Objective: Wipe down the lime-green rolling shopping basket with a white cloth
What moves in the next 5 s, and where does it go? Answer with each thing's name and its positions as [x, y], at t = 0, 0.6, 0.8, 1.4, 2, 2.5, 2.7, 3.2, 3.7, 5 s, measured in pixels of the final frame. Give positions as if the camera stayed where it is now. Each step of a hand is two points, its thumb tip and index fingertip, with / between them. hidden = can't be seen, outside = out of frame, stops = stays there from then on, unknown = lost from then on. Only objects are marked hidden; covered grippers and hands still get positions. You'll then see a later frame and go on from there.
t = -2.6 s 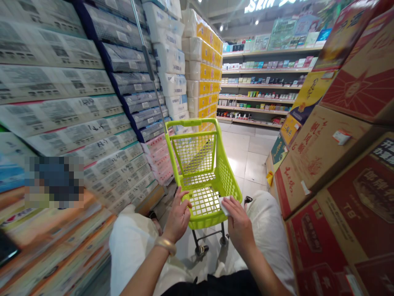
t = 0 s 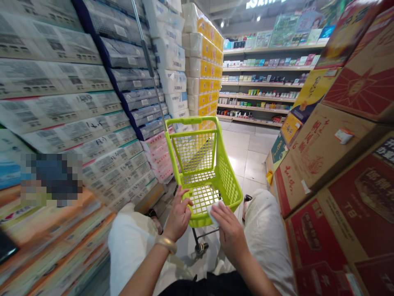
white cloth: [214, 212] [216, 210] [230, 204] [218, 210] [217, 214] [211, 220] [217, 206] [218, 202] [209, 212] [214, 204]
left hand: [187, 208]/[193, 208] [186, 208]/[192, 208] [186, 208]/[192, 208] [186, 209]/[192, 208] [182, 209]/[191, 207] [193, 220]/[201, 203] [206, 234]/[208, 219] [203, 228]/[197, 227] [201, 226]/[195, 226] [201, 226]/[192, 225]
right hand: [223, 221]/[210, 210] [225, 220]/[212, 209] [235, 214]/[225, 201] [227, 219]/[214, 208] [227, 223]/[213, 212] [220, 229]/[205, 222] [225, 215]/[211, 210] [225, 211]/[211, 206] [218, 216]/[203, 215] [220, 213]/[206, 209]

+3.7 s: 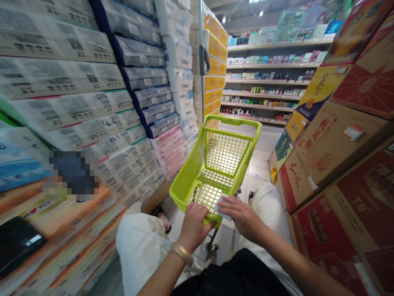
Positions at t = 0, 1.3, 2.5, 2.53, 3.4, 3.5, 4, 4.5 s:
lime-green rolling shopping basket: [215, 169] [216, 172] [221, 175] stops
white cloth: [222, 206] [226, 199] [227, 206] [227, 206] [221, 215] [218, 218] [227, 202] [226, 201]
left hand: [214, 220]/[209, 219] [214, 219]/[206, 219] [213, 227]/[203, 226] [213, 227]/[203, 226] [213, 228]/[201, 228] [212, 227]/[201, 228] [211, 229]/[201, 228] [205, 230]/[195, 227]
right hand: [231, 210]/[217, 208] [233, 207]/[219, 203] [232, 215]/[218, 211] [231, 217]/[217, 213] [231, 218]/[216, 216] [228, 221]/[213, 221] [233, 210]/[218, 206] [234, 206]/[219, 201]

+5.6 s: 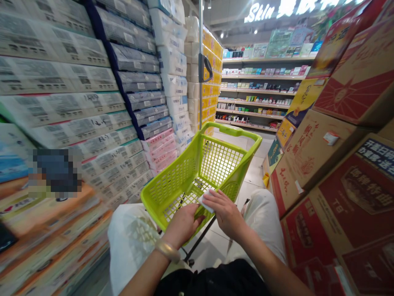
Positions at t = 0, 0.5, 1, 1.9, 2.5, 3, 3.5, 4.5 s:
lime-green rolling shopping basket: [200, 178] [201, 179] [204, 181] [205, 181] [206, 181] [206, 181] [205, 181] [208, 183]
white cloth: [206, 200] [207, 197] [214, 192] [207, 197] [204, 202] [214, 194] [210, 196] [208, 198]
left hand: [202, 217]/[202, 212] [196, 217]/[199, 213] [194, 218]/[195, 216] [193, 220]/[197, 214] [193, 221]/[196, 215] [193, 221]/[198, 215] [192, 220]/[197, 214] [186, 226]/[188, 210]
right hand: [216, 205]/[201, 200] [215, 203]/[201, 198] [218, 200]/[205, 193] [215, 205]/[201, 198] [212, 208]/[197, 203] [218, 202]/[205, 194] [217, 205]/[203, 197] [218, 206]/[203, 197]

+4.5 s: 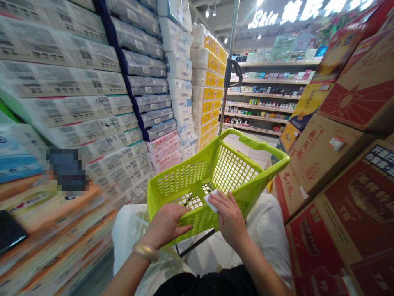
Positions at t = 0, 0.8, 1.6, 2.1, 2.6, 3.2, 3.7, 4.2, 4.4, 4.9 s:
white cloth: [212, 201] [213, 200] [213, 200] [223, 193] [231, 190] [212, 202] [220, 197] [229, 192] [214, 200] [226, 193]
left hand: [190, 227]/[192, 212] [206, 215]/[204, 210] [201, 214]/[201, 210] stops
right hand: [222, 208]/[207, 199] [224, 209]/[209, 200] [224, 209]/[209, 200] [231, 202]/[217, 192] [235, 201]/[223, 189] [224, 210]/[208, 203] [229, 206]/[215, 196] [234, 201]/[222, 188] [223, 208]/[208, 199] [233, 202]/[219, 191]

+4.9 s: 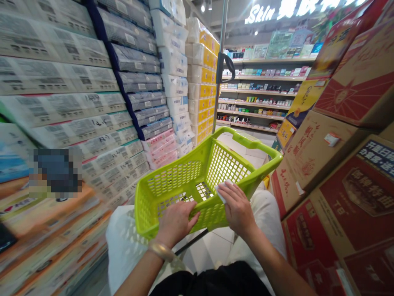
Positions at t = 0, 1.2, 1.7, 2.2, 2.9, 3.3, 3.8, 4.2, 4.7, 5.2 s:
white cloth: [222, 192] [229, 194] [238, 193] [253, 187] [236, 192] [237, 193] [232, 194] [236, 194] [251, 194] [272, 193]
left hand: [197, 213]/[195, 209] [206, 207]/[206, 189] [217, 211]/[221, 192] [209, 207]/[215, 191] [202, 203]/[205, 193] [201, 204]/[204, 194] [201, 204]/[204, 194] [200, 204]/[204, 195] [198, 203]/[202, 195] [197, 200]/[200, 196]
right hand: [229, 200]/[215, 190] [237, 204]/[221, 192] [248, 204]/[231, 191] [260, 197]/[246, 183] [248, 201]/[230, 191] [251, 203]/[233, 191] [245, 203]/[226, 193] [248, 203]/[230, 192] [261, 201]/[245, 191] [278, 199]/[265, 193]

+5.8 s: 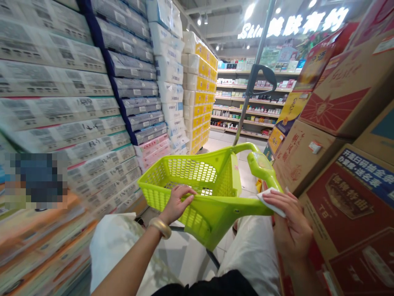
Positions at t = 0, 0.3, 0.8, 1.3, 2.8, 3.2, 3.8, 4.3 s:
lime-green rolling shopping basket: [209, 189] [212, 186] [210, 181] [214, 177] [213, 177] [213, 177] [213, 177] [214, 180]
white cloth: [270, 201] [261, 204] [247, 202] [243, 194] [238, 192] [234, 195] [213, 207] [228, 200]
left hand: [194, 195]/[196, 197] [193, 190]/[198, 186] [238, 228]/[233, 195] [226, 212]/[223, 194] [221, 211]/[219, 195] [218, 212]/[217, 195] [215, 213]/[215, 197] [211, 215]/[209, 198]
right hand: [275, 208]/[264, 203] [266, 213]/[254, 206] [254, 211]/[242, 205] [246, 206]/[233, 193] [242, 206]/[227, 191] [241, 207]/[223, 192] [225, 219]/[206, 206] [233, 212]/[217, 198]

